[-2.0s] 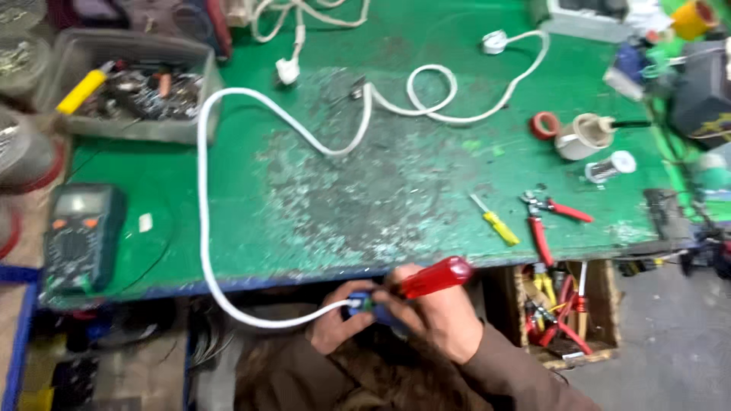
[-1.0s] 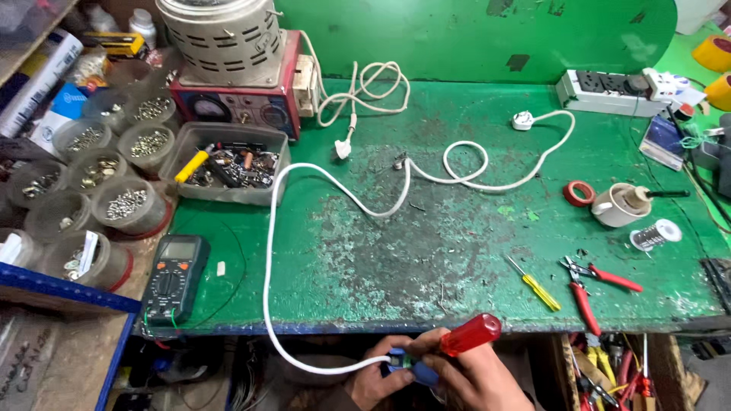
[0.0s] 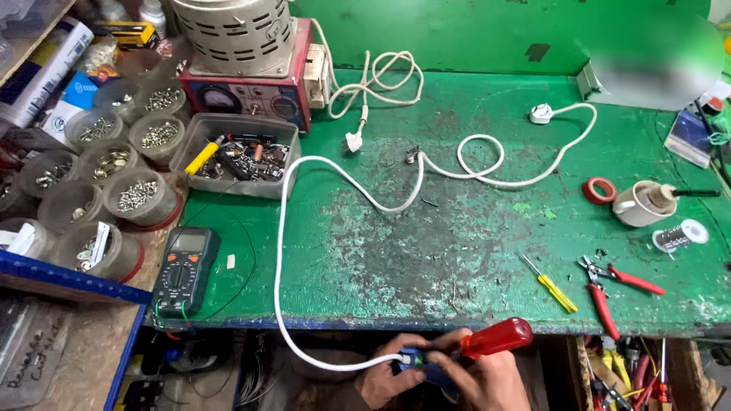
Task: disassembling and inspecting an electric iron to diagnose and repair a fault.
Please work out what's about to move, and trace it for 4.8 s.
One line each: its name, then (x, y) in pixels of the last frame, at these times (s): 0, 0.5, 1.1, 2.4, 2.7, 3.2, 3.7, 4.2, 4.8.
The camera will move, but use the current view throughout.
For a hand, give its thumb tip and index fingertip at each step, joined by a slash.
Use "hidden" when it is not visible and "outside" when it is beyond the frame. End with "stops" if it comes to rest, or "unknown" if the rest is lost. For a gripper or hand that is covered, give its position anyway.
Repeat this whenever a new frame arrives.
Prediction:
blue electric iron with white cord: (425, 368) (446, 376) (446, 379) (445, 378) (444, 379) (444, 379) (441, 378) (443, 381) (437, 379)
long red-handled screwdriver: (475, 345) (507, 367) (503, 381) (498, 389) (494, 383) (487, 385) (485, 381) (485, 382) (477, 384)
left hand: (424, 373)/(427, 348) (435, 381)/(442, 360) (436, 386)/(441, 364) (438, 390)/(440, 365) (436, 395)/(437, 366) (437, 392)/(437, 366) (433, 387)/(434, 365) (436, 391)/(436, 368) (430, 389)/(429, 366)
right hand: (433, 360)/(433, 347) (512, 381)/(546, 300) (511, 398)/(523, 367) (519, 409)/(503, 382) (503, 404)/(498, 364) outside/(489, 384) (507, 389)/(469, 374) (500, 401)/(473, 373) (480, 402)/(465, 369)

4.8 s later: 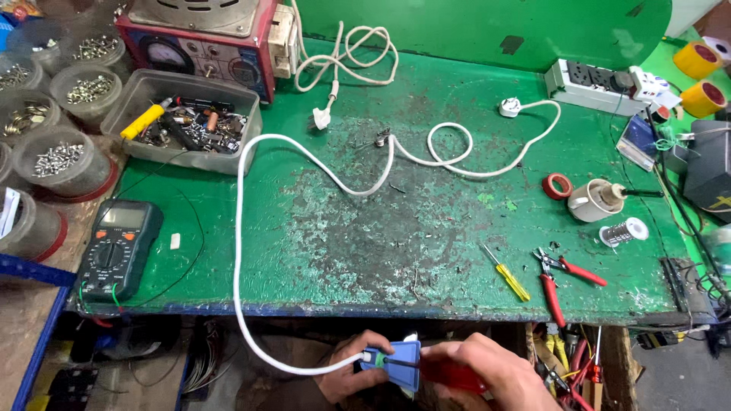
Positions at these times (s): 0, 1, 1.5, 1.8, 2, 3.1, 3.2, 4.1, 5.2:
blue electric iron with white cord: (395, 364) (409, 365) (401, 354) (406, 355) (409, 361) (403, 351) (401, 353) (401, 351) (400, 346)
long red-handled screwdriver: (436, 370) (469, 368) (442, 383) (447, 375) (446, 360) (447, 349) (445, 347) (442, 347) (451, 338)
left hand: (388, 374)/(389, 351) (398, 373)/(404, 352) (389, 359)/(393, 343) (391, 360)/(398, 346) (395, 361)/(400, 348) (388, 347)/(395, 340) (387, 346)/(394, 339) (388, 345)/(395, 339) (383, 341)/(392, 336)
right hand: (437, 388)/(424, 356) (458, 373)/(477, 341) (453, 393)/(441, 362) (444, 391)/(445, 357) (442, 379)/(451, 341) (458, 365)/(452, 318) (452, 368)/(450, 323) (459, 373)/(454, 324) (459, 355)/(469, 311)

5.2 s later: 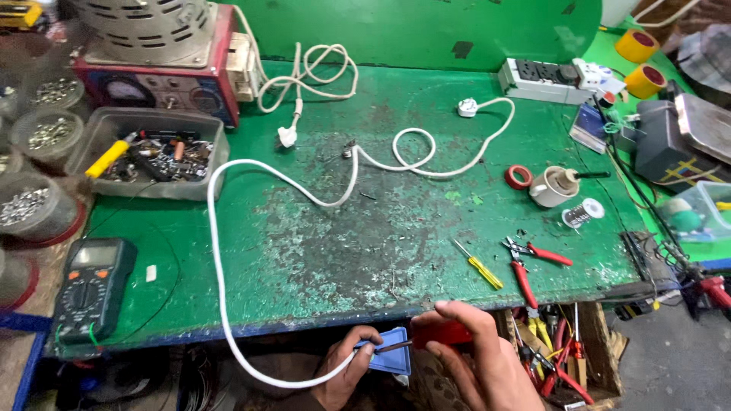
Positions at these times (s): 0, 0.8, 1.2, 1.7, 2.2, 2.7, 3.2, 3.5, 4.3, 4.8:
blue electric iron with white cord: (387, 352) (388, 353) (388, 359) (393, 356) (401, 367) (398, 362) (398, 372) (400, 372) (401, 369) (412, 399)
long red-handled screwdriver: (426, 337) (434, 344) (430, 353) (460, 353) (446, 364) (447, 371) (444, 374) (449, 380) (494, 382) (577, 281)
left hand: (370, 349)/(379, 343) (381, 367)/(380, 331) (392, 383)/(387, 341) (395, 379)/(390, 341) (405, 387)/(400, 347) (393, 373)/(394, 344) (393, 378)/(395, 351) (394, 384)/(397, 352) (399, 383)/(400, 347) (396, 396)/(394, 378)
right hand: (435, 352)/(440, 309) (431, 364)/(452, 310) (435, 373)/(440, 326) (448, 363)/(491, 322) (446, 382)/(450, 329) (448, 385)/(460, 333) (448, 393)/(449, 350) (451, 400)/(452, 357) (491, 391)/(518, 356) (579, 297)/(618, 294)

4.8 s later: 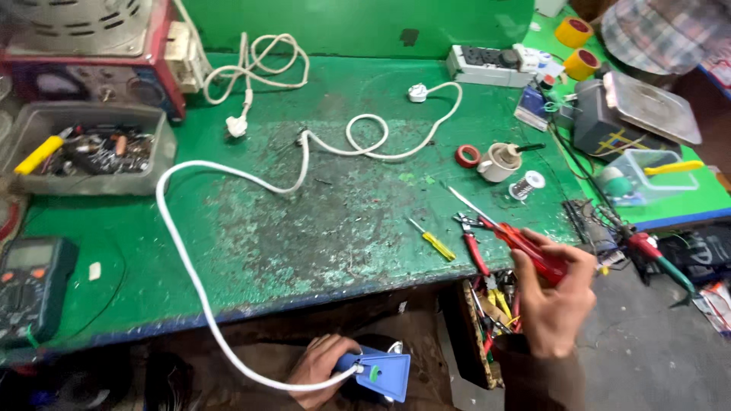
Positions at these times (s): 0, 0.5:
blue electric iron with white cord: (377, 372) (372, 356)
long red-handled screwdriver: (512, 239) (493, 209)
left hand: (361, 371)/(360, 356) (342, 355)/(351, 323)
right hand: (514, 253)/(545, 246) (505, 228)/(513, 225)

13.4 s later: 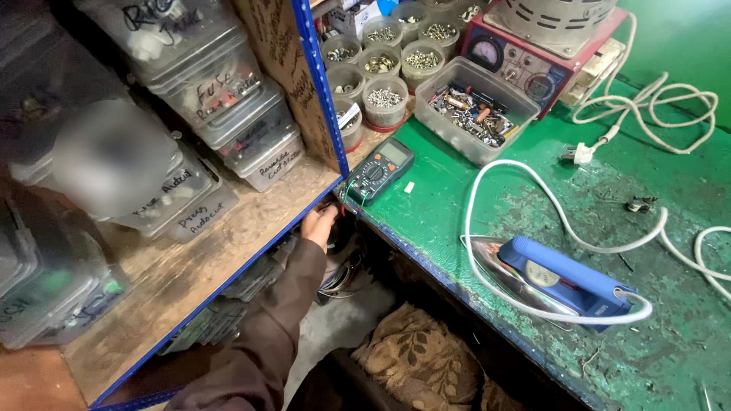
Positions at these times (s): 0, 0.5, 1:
left hand: (336, 206)/(330, 202) (333, 262)/(333, 250) (517, 398)/(528, 406)

